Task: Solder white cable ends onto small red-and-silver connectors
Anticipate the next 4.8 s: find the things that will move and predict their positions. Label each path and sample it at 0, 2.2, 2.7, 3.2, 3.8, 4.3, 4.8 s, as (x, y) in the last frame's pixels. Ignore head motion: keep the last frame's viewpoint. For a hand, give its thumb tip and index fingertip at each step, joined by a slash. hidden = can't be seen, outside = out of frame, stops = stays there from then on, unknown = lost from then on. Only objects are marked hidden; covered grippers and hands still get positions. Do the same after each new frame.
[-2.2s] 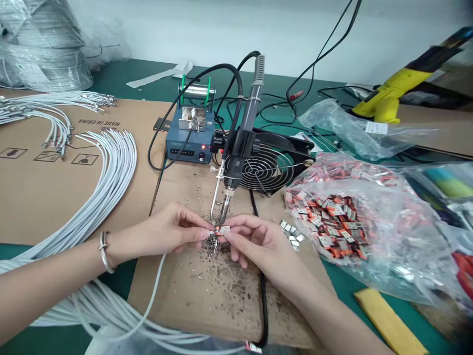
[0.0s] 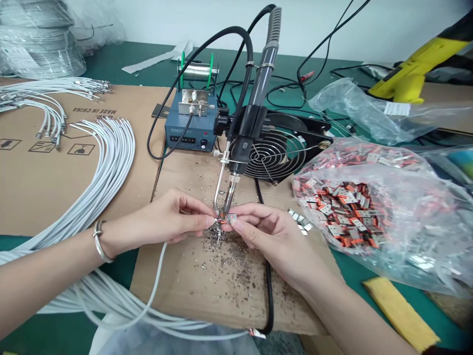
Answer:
small red-and-silver connector: (230, 219) hidden (218, 225) (226, 222) stops

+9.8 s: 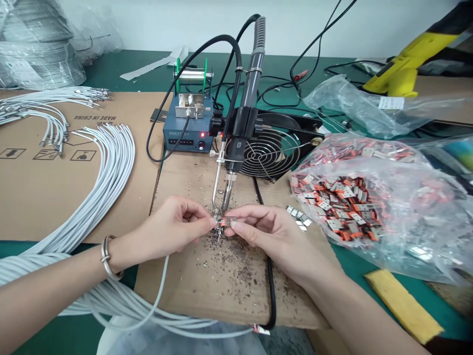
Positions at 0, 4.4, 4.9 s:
white cable: (165, 271) outside outside
small red-and-silver connector: (228, 223) (320, 306) (320, 306)
left hand: (218, 220)/(213, 234) outside (190, 353)/outside

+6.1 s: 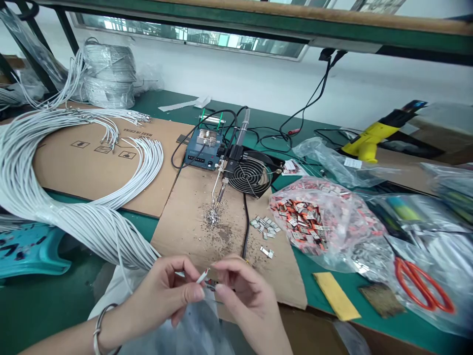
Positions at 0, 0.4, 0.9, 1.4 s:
left hand: (211, 288)/(194, 289) (209, 292)/(197, 304) (204, 286)/(196, 302) (206, 291)/(203, 306)
right hand: (217, 281)/(215, 269) (208, 286)/(210, 296) (215, 279)/(216, 283) (209, 280)/(214, 299)

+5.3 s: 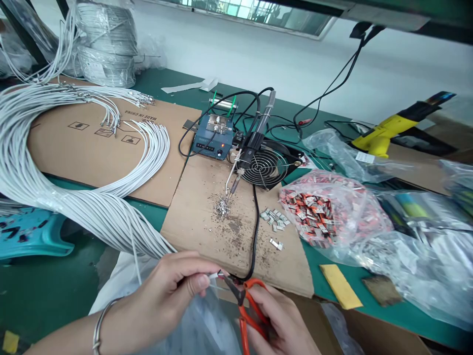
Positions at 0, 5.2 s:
white cable: (207, 280) (191, 230)
red-handled scissors: (248, 306) (425, 262)
left hand: (210, 277)/(233, 278) (195, 227)/(195, 229)
right hand: (245, 320)/(239, 289) (330, 218)/(333, 222)

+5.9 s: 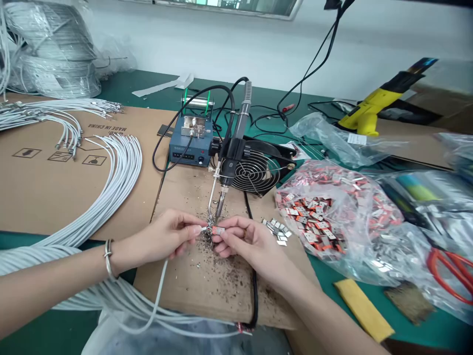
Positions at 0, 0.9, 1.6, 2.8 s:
white cable: (163, 276) (170, 270) stops
small red-and-silver connector: (218, 231) (219, 223) stops
right hand: (217, 232)/(218, 230) (218, 224)/(219, 222) stops

